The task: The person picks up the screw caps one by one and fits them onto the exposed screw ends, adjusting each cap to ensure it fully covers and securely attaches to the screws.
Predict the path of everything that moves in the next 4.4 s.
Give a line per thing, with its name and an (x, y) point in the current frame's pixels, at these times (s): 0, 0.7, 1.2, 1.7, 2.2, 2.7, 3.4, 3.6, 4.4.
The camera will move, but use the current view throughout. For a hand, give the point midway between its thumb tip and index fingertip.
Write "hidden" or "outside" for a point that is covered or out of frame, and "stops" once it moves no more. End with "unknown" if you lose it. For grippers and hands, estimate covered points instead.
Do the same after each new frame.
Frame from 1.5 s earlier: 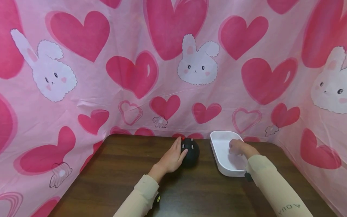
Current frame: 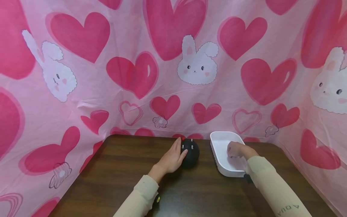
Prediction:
small red screw cap: hidden (227, 161) (224, 157) (223, 153) (221, 150) (219, 148) (218, 147) (217, 147) (213, 145)
right hand: (230, 156) (229, 161) (225, 157) (224, 153) (221, 151) (219, 149) (218, 147) (218, 147) (214, 144)

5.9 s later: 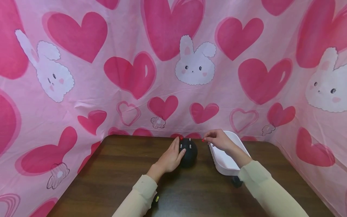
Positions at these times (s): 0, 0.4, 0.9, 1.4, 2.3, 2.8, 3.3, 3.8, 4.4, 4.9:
small red screw cap: (203, 140) (201, 140) (199, 140) (196, 140) (190, 141) (187, 141) (184, 142) (182, 142) stops
right hand: (204, 140) (202, 139) (199, 139) (197, 140) (190, 140) (188, 140) (185, 141) (183, 142) stops

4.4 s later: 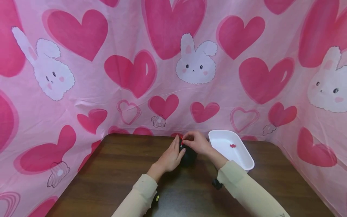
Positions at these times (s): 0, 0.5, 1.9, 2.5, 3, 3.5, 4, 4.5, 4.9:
right hand: (182, 142) (181, 142) (180, 145) (181, 145) (183, 144) (187, 144) (189, 143) (192, 143) (195, 143)

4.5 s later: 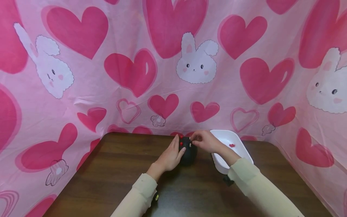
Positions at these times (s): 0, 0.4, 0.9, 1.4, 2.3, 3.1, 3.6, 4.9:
right hand: (192, 143) (195, 143) (201, 141) (206, 138) (214, 136) (219, 135) (220, 135) (226, 142)

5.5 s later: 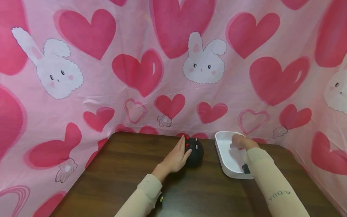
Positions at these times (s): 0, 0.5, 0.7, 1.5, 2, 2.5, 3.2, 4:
small red screw cap: (237, 148) (237, 148) (237, 148) hidden hidden hidden (229, 152) (228, 149)

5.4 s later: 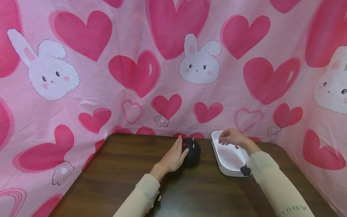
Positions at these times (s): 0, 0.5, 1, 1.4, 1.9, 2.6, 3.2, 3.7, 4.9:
small red screw cap: (220, 142) (218, 141) (216, 140) (213, 139) (210, 138) (205, 136) (200, 136) (197, 136) (193, 136)
right hand: (220, 141) (218, 140) (216, 139) (214, 138) (211, 136) (205, 136) (200, 136) (197, 135) (193, 136)

